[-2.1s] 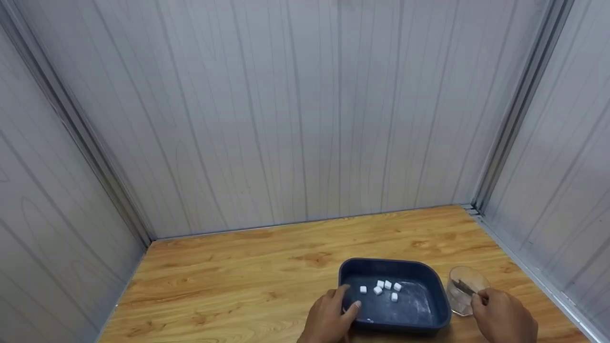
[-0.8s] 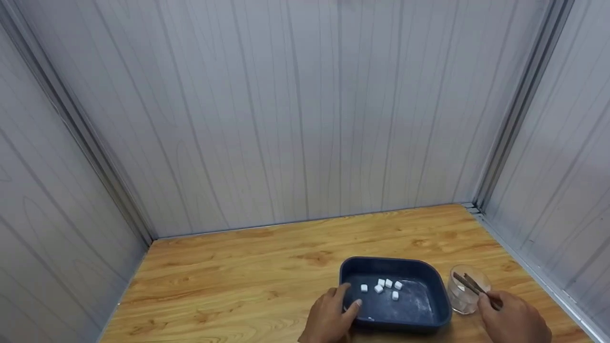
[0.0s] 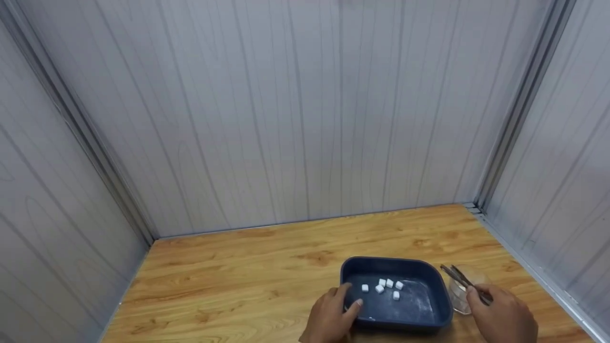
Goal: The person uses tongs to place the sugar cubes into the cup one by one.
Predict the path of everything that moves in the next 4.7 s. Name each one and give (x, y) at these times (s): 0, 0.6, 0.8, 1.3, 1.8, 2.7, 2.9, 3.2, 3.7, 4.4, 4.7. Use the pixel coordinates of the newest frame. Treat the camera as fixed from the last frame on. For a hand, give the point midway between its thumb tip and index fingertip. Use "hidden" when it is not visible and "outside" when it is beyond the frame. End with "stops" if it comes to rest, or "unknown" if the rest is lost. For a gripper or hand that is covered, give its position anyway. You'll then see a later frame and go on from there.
metal tongs: (466, 284) (451, 284) (446, 285) (435, 288) (426, 291) (416, 295) (415, 294) (414, 295) (412, 296) stops
right hand: (468, 288) (454, 288) (448, 288) (438, 292) (430, 295) (418, 299) (417, 298) (416, 299) stops

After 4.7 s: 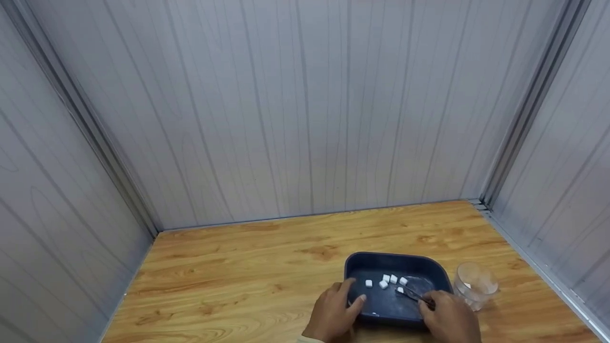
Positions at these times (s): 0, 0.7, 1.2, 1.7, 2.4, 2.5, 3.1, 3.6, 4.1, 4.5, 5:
metal tongs: (416, 296) (416, 296) (415, 296) (417, 296) (419, 295) (419, 295) (423, 294) (428, 294) (432, 295) (437, 295) (443, 293)
white sugar cube: (400, 291) (401, 289) (400, 289) (401, 287) (404, 285) (404, 285) (408, 283) (412, 284) (416, 283) (420, 281) (426, 279)
right hand: (418, 299) (417, 300) (416, 298) (418, 297) (421, 297) (421, 297) (426, 296) (430, 296) (435, 297) (440, 297) (446, 297)

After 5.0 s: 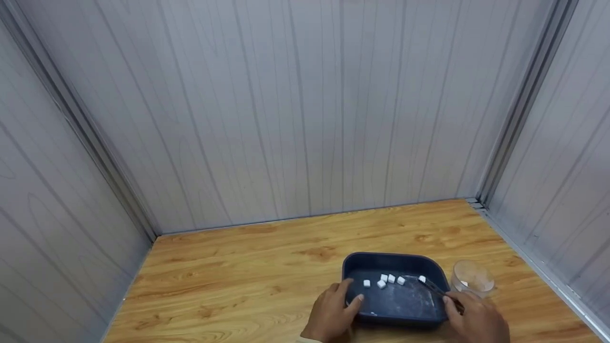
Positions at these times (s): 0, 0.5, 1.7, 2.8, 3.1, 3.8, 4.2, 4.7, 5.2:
metal tongs: (439, 292) (446, 291) (468, 284) (478, 286) (481, 286) (482, 288) (481, 287) stops
white sugar cube: (422, 278) (426, 277) (447, 267) (460, 269) (463, 270) (466, 274) (464, 275) (464, 276) hidden
right hand: (443, 295) (448, 294) (469, 289) (482, 291) (485, 292) (487, 293) (486, 291) stops

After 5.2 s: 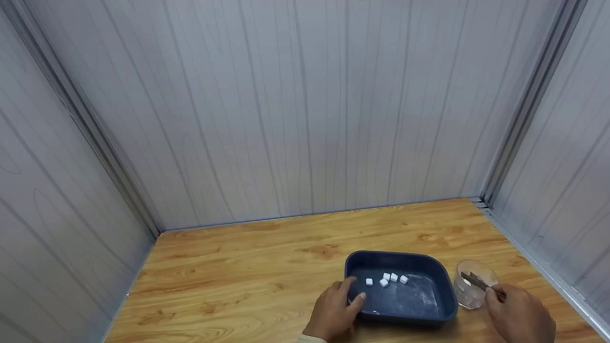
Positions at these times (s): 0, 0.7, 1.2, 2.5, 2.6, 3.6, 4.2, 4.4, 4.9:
metal tongs: (482, 285) (480, 284) (447, 284) (416, 288) stops
right hand: (486, 290) (483, 290) (452, 288) (420, 291) stops

